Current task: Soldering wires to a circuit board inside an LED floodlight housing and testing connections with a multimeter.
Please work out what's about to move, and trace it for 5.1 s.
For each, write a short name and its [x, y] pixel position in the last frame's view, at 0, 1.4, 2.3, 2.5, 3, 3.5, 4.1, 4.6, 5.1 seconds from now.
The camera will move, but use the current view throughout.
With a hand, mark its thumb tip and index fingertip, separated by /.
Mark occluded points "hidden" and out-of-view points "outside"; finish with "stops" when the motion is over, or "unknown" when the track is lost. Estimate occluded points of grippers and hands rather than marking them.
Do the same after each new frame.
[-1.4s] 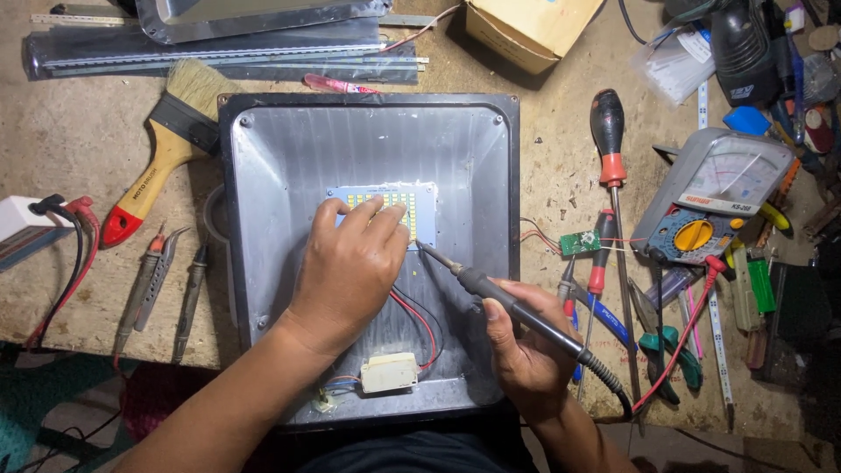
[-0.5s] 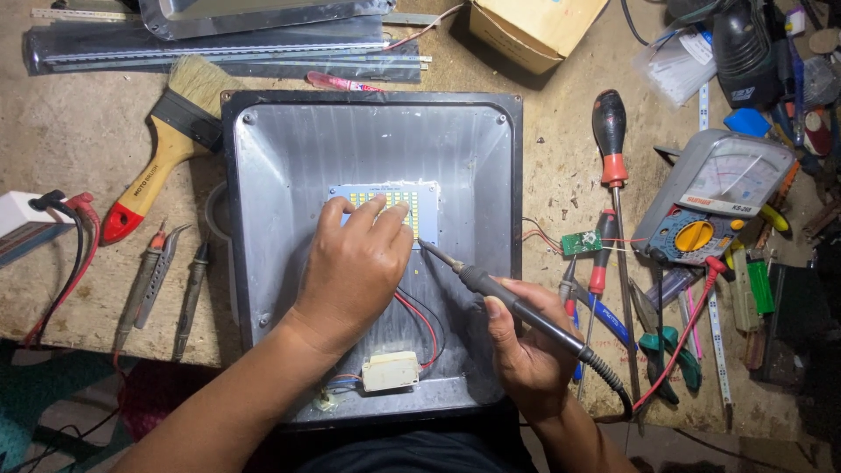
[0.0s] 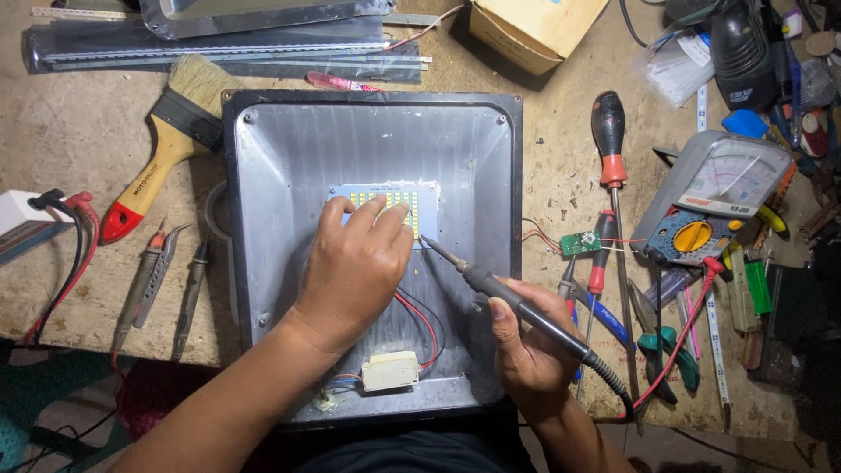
left hand: [386, 224]/[394, 246] [389, 223]/[396, 245] [373, 233]/[387, 252] [380, 231]/[389, 250] [371, 232]/[386, 253] stops

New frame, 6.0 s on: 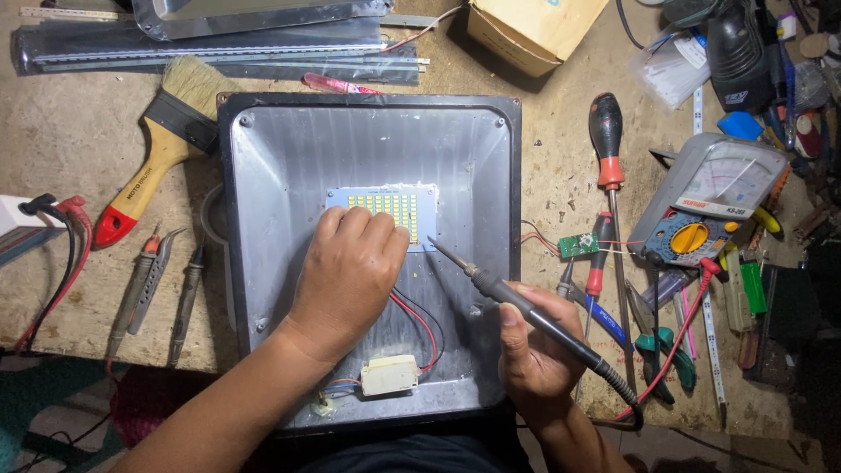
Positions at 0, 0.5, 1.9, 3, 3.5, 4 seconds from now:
soldering iron: [518, 302] [517, 301] [550, 309] outside outside [818, 379]
left hand: [369, 235]/[384, 256] [370, 235]/[386, 254] [377, 267]/[378, 265] [357, 274]/[359, 268] [388, 323]/[383, 314] [211, 304]/[198, 291]
right hand: [505, 312]/[522, 291] [504, 311]/[520, 290] [544, 314]/[554, 297] outside [773, 415]/[788, 403] [801, 382]/[840, 379]

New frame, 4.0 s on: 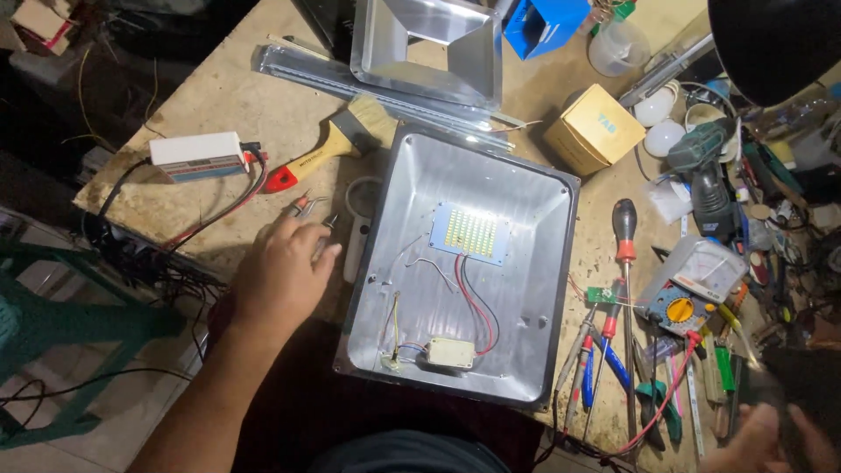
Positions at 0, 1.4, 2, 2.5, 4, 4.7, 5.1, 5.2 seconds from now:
soldering iron: [767, 401] [627, 336] [594, 336] [579, 326] [485, 257] [554, 279] [563, 281] [566, 284]
white magnifying glass: [360, 221] [350, 220] [354, 206] [482, 282] [414, 294] [471, 337] [491, 347] [491, 345]
bent piece of solder wire: [431, 265] [431, 265] [431, 265] hidden hidden [457, 303] [476, 316] [479, 314]
left hand: [334, 247]/[327, 236] [341, 252]/[343, 218] [353, 235]/[331, 206] [450, 293]/[469, 261] [396, 317]/[391, 278] [464, 321]/[450, 316] [480, 324]/[465, 314] [482, 320]/[467, 317]
right hand: [756, 400]/[782, 403] [617, 343]/[632, 331] [587, 346]/[601, 330] [574, 335]/[585, 323] [462, 297]/[470, 271] [502, 320]/[539, 295] [510, 330]/[547, 302] [504, 333]/[549, 303]

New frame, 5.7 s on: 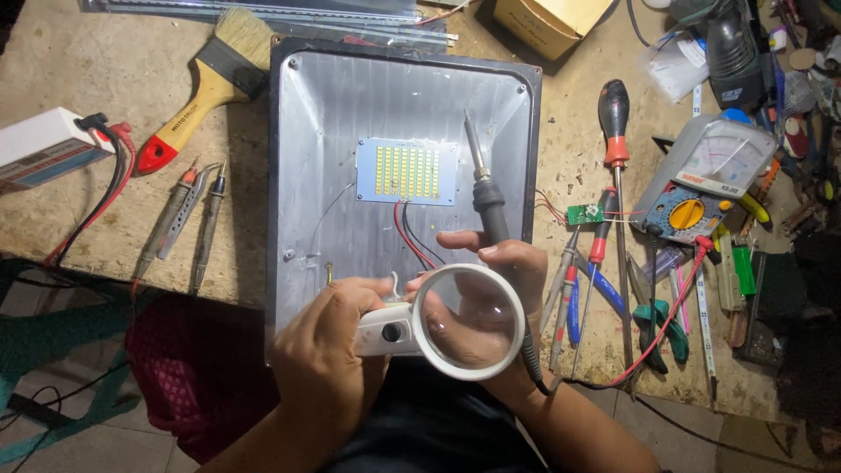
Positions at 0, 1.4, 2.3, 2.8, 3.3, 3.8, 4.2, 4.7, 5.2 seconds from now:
soldering iron: [495, 223] [481, 202] [447, 202] [390, 188] [478, 195] [515, 193] [581, 256] [548, 271] [691, 277]
white magnifying glass: [413, 328] [237, 181] stops
bent piece of solder wire: [398, 292] hidden [374, 229] [389, 229] [404, 230] [434, 235] [436, 225] stops
thin wire strand: [328, 206] [328, 206] [343, 166] hidden hidden hidden hidden hidden hidden
left hand: [397, 330]/[376, 312] [241, 217]/[196, 198] [330, 196]/[333, 184] [323, 223]/[335, 215] [385, 238]/[394, 239] [418, 241]/[421, 239] [426, 243]/[428, 248] stops
right hand: [420, 308]/[485, 264] [415, 266]/[457, 228] [401, 252]/[419, 224] [381, 227]/[371, 211] [411, 240]/[447, 222] [443, 251]/[486, 219] [570, 277]/[577, 233] [559, 272]/[546, 269] [687, 293]/[695, 279]

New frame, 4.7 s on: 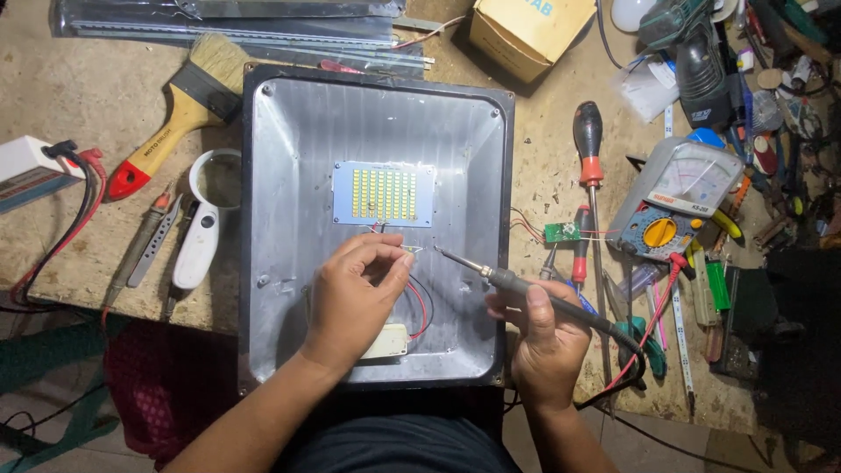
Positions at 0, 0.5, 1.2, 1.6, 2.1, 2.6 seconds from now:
soldering iron: [526, 289] [661, 297] [577, 282] [527, 280] stops
right hand: [536, 290]/[524, 286] [657, 313]/[665, 298] [592, 280]/[564, 276] [536, 279]/[520, 277] [530, 275]/[515, 272] [529, 273]/[516, 272]

